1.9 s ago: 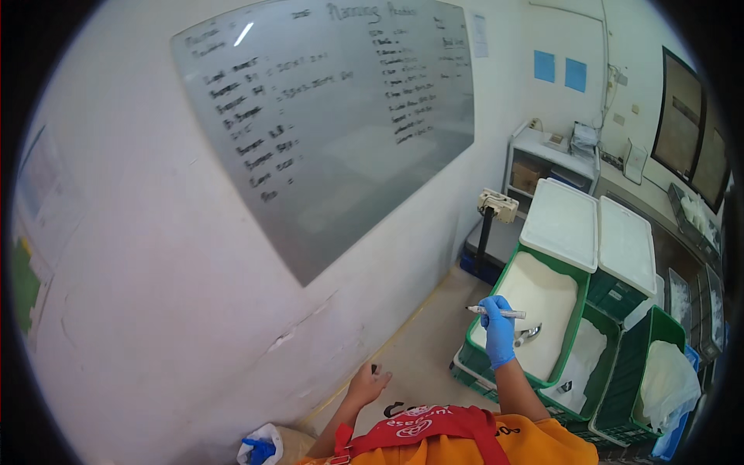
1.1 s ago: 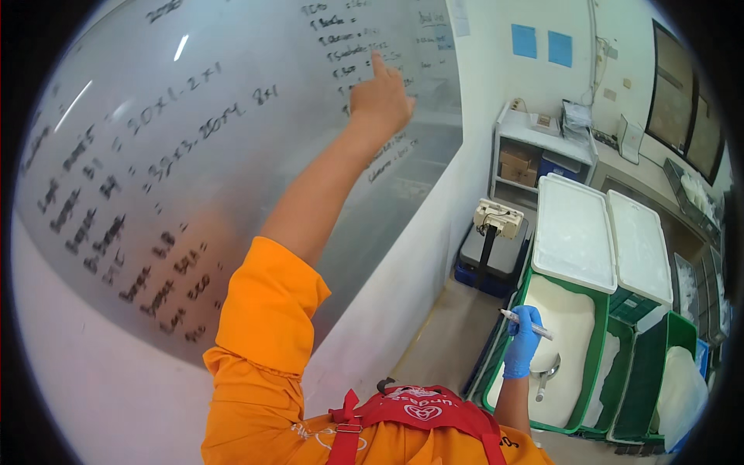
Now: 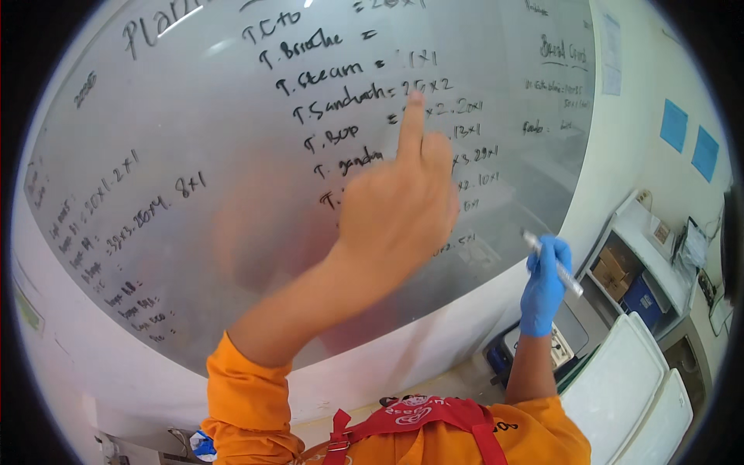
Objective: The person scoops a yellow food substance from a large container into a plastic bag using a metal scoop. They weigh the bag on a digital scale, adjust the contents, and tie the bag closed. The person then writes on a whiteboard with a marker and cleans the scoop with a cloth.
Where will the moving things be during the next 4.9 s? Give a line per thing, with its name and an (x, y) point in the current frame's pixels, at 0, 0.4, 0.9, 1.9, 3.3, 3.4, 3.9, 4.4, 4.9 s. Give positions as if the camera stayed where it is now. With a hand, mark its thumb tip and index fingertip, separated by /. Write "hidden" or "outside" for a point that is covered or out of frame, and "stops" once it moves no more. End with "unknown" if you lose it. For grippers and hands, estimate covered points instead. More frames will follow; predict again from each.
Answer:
white whiteboard marker: (552, 263) (483, 69) (463, 81) (510, 80) (525, 79) (520, 75) (558, 95) (296, 357) (241, 421)
black marker cap: hidden (364, 331) (325, 360) (321, 362) (320, 363) (319, 363) (313, 369) (286, 389) (237, 438)
left hand: (434, 189)/(418, 172) (386, 337)/(368, 334) (344, 362)/(316, 350) (339, 362)/(314, 349) (337, 362)/(316, 353) (337, 363)/(317, 354) (330, 365)/(313, 358) (295, 378)/(287, 391) (249, 426)/(246, 434)
right hand: (543, 244)/(542, 244) (452, 67)/(455, 58) (425, 72)/(430, 63) (482, 70)/(489, 66) (500, 71)/(505, 64) (495, 68)/(500, 61) (542, 87)/(545, 76) (290, 371)/(281, 364) (232, 438)/(225, 435)

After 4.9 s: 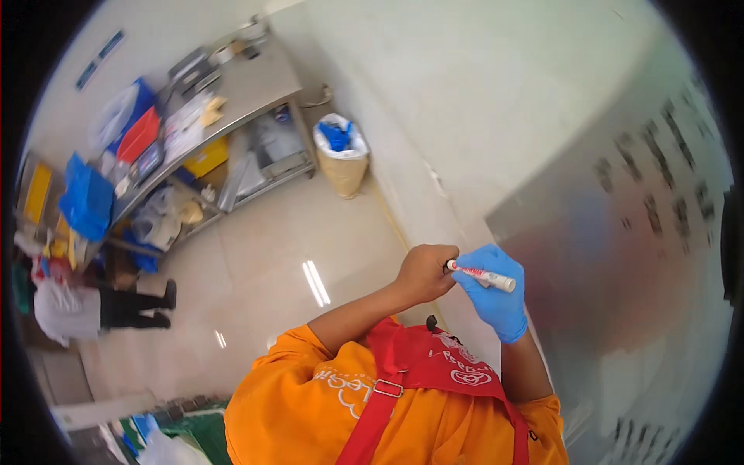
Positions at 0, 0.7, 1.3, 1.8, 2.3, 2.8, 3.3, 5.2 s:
white whiteboard marker: (481, 276) (378, 163) (254, 101) (249, 77) (237, 30) hidden hidden hidden
black marker cap: (446, 266) (361, 172) (242, 111) (239, 82) (231, 34) hidden hidden hidden
pair of small bags of yellow food: (212, 112) (212, 112) (212, 112) (212, 112) (212, 112) (212, 112) (218, 120) (150, 288)
left hand: (463, 270)/(447, 266) (291, 240)/(282, 237) (252, 255)/(253, 257) (211, 227)/(212, 230) (216, 224)/(217, 228) (213, 214)/(217, 218) (219, 248)/(221, 250) (180, 386)/(185, 386)
right hand: (457, 274)/(460, 266) (367, 163)/(368, 162) (249, 106)/(250, 105) (244, 79)/(246, 78) (232, 34)/(232, 35) (234, 68)/(236, 65) (216, 124)/(214, 116) (148, 280)/(149, 280)

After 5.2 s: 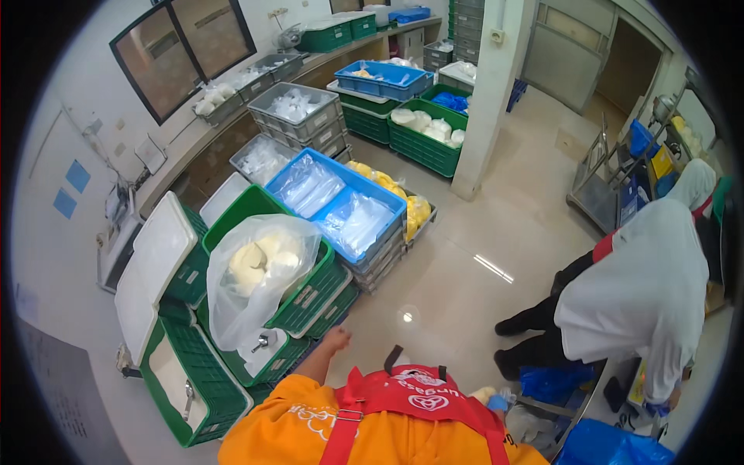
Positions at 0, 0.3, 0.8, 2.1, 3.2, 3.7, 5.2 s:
pair of small bags of yellow food: (484, 395) (463, 252) (384, 45) hidden hidden hidden hidden
left hand: (351, 336)/(347, 339) (341, 313)/(341, 313) (360, 337)/(360, 339) (435, 441)/(436, 442) outside outside outside
right hand: (491, 403)/(492, 400) (472, 245)/(471, 243) (408, 93)/(409, 94) (344, 333)/(345, 332) outside outside outside

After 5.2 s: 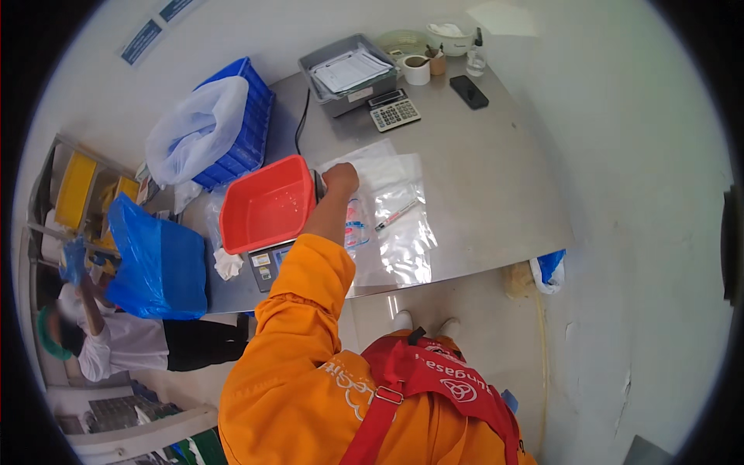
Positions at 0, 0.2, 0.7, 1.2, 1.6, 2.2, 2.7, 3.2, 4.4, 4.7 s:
printed pack of plastic bags: (352, 221) (361, 203) (500, 231) (516, 340) (505, 345) (493, 343) (487, 270) hidden (476, 258) (476, 258)
left hand: (349, 177)/(346, 173) (364, 152)/(364, 150) (485, 226)/(498, 198) (499, 308)/(505, 297) (513, 337)/(518, 334) (482, 310)/(492, 299) (412, 315)/(412, 304) (423, 305)/(426, 294) (353, 330)/(350, 329) (372, 352)/(370, 349)
right hand: (517, 379)/(514, 387) (530, 369)/(526, 373) (485, 232)/(507, 197) (510, 319)/(522, 316) (488, 355)/(500, 352) (493, 344)/(490, 349) (480, 269)/(481, 269) (493, 349)/(493, 350) (476, 421)/(475, 418) (437, 431)/(436, 431)

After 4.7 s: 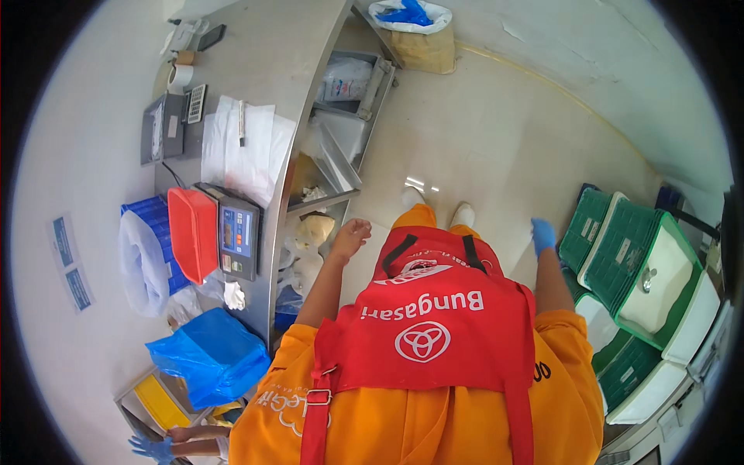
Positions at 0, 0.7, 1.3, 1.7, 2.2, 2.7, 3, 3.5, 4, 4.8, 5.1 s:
left hand: (369, 225)/(369, 225) (374, 218)/(374, 219) (366, 250)/(366, 245) (338, 201)/(343, 203) (278, 164)/(276, 164) (268, 171)/(256, 179) stops
right hand: (529, 220)/(529, 221) (531, 186)/(530, 188) (503, 144)/(505, 148) (392, 75)/(393, 68) (315, 87)/(304, 67) (256, 69)/(246, 57) (207, 113)/(195, 105) (200, 117)/(193, 111) (202, 105)/(194, 94) (203, 118)/(198, 112) (202, 127)/(193, 123)

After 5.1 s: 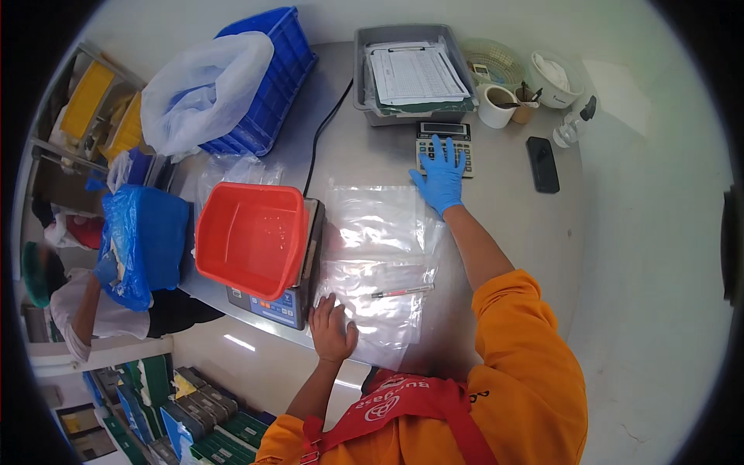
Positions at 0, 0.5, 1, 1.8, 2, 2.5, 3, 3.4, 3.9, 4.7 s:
large clear plastic bag: hidden hidden hidden (416, 270) (416, 271) (419, 301) (380, 428) (438, 348) (469, 300) (495, 368)
left hand: (351, 323)/(342, 308) (348, 321)/(339, 308) (356, 401)/(349, 397) (393, 433)/(393, 431) (391, 434)/(392, 432) (387, 403)/(385, 400) (359, 420)/(347, 398) (381, 343)/(368, 332) (326, 226)/(308, 224) (491, 363)/(494, 352)
right hand: (414, 174)/(423, 153) (497, 285)/(517, 266) (540, 428)/(540, 426) (428, 287)/(430, 281) (428, 280)/(431, 276) (436, 299)/(436, 290) (404, 392)/(398, 388) (502, 284)/(502, 294) (592, 272)/(591, 268) (553, 331)/(547, 325)

